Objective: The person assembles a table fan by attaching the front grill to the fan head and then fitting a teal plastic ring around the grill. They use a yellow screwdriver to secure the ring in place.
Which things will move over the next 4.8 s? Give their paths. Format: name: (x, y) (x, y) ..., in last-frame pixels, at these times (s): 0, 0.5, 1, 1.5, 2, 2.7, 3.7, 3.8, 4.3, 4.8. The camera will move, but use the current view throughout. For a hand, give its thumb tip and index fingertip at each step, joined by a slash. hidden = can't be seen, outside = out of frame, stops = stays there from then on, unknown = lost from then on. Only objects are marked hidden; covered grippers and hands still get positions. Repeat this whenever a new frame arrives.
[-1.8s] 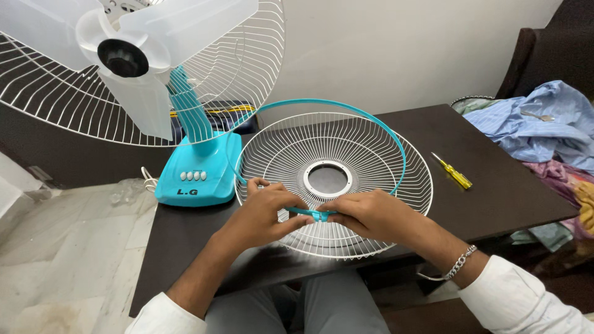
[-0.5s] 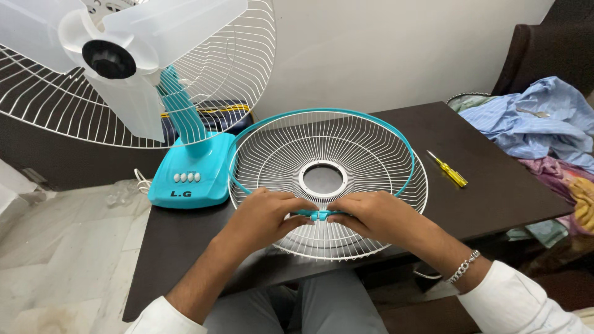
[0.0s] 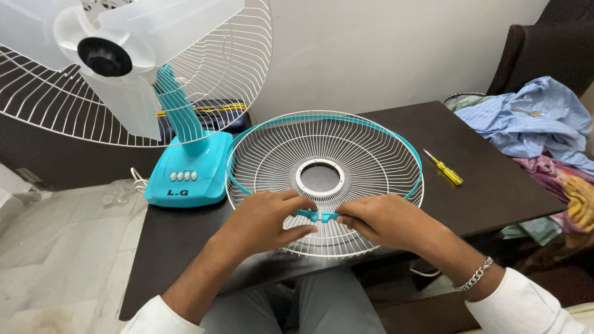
teal plastic ring: (324, 166) (317, 159) (308, 151) (309, 148) (309, 149) (308, 150) (295, 144) (295, 144) stops
yellow screwdriver: (445, 168) (449, 154) (451, 145) (338, 202) (336, 202) (336, 206) (338, 199) (339, 199) (341, 205) (340, 206)
left hand: (313, 229)/(311, 210) (315, 221)/(314, 206) (304, 214)/(308, 201) (304, 206)/(305, 192) (303, 208)/(306, 192) (303, 212)/(305, 196) (297, 212)/(310, 192) (293, 214)/(310, 193) stops
right hand: (340, 223)/(340, 216) (425, 160)/(433, 149) (455, 160)/(460, 153) (343, 213)/(343, 196) (343, 214)/(343, 199) (346, 213)/(346, 202) (345, 211)/(340, 194) (346, 210)/(341, 193) (344, 214)/(348, 199) (345, 213)/(348, 199)

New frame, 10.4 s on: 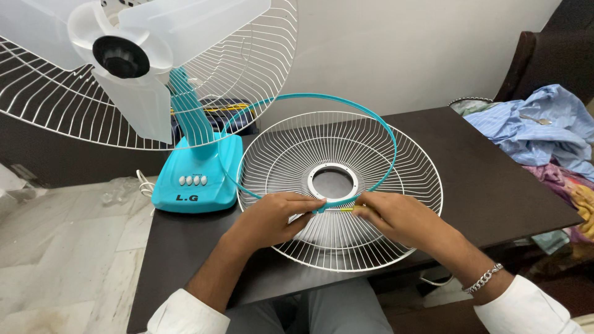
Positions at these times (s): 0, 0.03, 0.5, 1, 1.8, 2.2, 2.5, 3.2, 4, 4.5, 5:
teal plastic ring: (309, 150) (307, 150) (306, 150) (309, 151) (315, 152) (340, 153) (346, 180) (338, 201) (331, 204) (355, 177) (345, 185)
yellow screwdriver: (351, 210) (355, 211) (350, 210) (475, 166) (490, 180) (501, 191) stops
left hand: (307, 219)/(326, 200) (307, 218)/(327, 200) (310, 218)/(326, 200) (319, 217)/(315, 204) (332, 214)/(333, 199) (345, 226)/(349, 212) (317, 243)/(327, 210) (244, 176)/(231, 161) (235, 165)/(232, 161) (249, 150)/(247, 147) (236, 155)/(233, 150)
right hand: (356, 214)/(361, 207) (356, 215)/(362, 207) (359, 209)/(361, 206) (471, 170)/(480, 164) (446, 159)/(456, 151) (422, 204)/(416, 181) (438, 228)/(431, 212) (438, 183)/(434, 177) (431, 178)/(427, 175) (444, 141)/(433, 145) (429, 154)/(422, 146)

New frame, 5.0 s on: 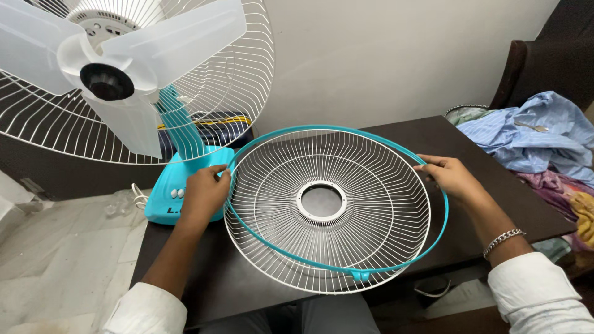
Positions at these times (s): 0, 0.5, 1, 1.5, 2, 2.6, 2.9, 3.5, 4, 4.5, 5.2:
teal plastic ring: (337, 199) (336, 200) (334, 199) (334, 199) (332, 206) (334, 211) (334, 209) stops
left hand: (227, 170)/(224, 165) (225, 173)/(224, 169) (223, 175)/(222, 170) (223, 175)/(222, 170) (227, 191)/(220, 184) (231, 208)/(224, 194) (234, 212)/(228, 193) (230, 204)/(222, 187) stops
right hand: (421, 166)/(414, 158) (419, 166)/(413, 158) (419, 166)/(413, 159) (417, 166)/(412, 159) (415, 171)/(412, 164) (415, 178)/(416, 167) (419, 180)/(416, 169) (422, 172)/(422, 165) stops

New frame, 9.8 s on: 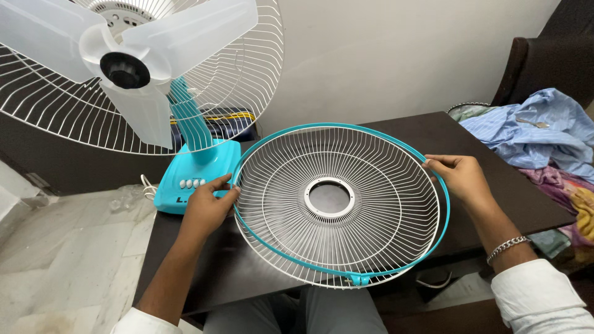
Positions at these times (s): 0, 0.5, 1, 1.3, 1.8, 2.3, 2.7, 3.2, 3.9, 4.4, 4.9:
teal plastic ring: (341, 199) (341, 199) (340, 197) (339, 196) (340, 197) (337, 198) (337, 198) (338, 198) (339, 205) (340, 210) (339, 214)
white wire front grill: (333, 201) (332, 202) (333, 199) (332, 201) (332, 201) (333, 201) (332, 202) (333, 202) (335, 209) (335, 210) (334, 214)
left hand: (238, 190)/(229, 175) (238, 189)/(230, 175) (233, 191)/(228, 178) (234, 188)/(227, 176) (233, 189)/(228, 178) (232, 192)/(229, 181) (232, 191)/(225, 180) (232, 194)/(228, 182) (236, 204)/(236, 196) (241, 222)/(238, 218) (276, 297)/(271, 274)
right hand: (429, 161)/(426, 158) (428, 162)/(425, 160) (431, 165)/(428, 161) (431, 162)/(428, 159) (430, 164)/(426, 160) (429, 168)/(426, 164) (429, 163)/(425, 160) (429, 167)/(426, 163) (428, 179)/(428, 170) (428, 180)/(426, 174) (426, 179)/(424, 173)

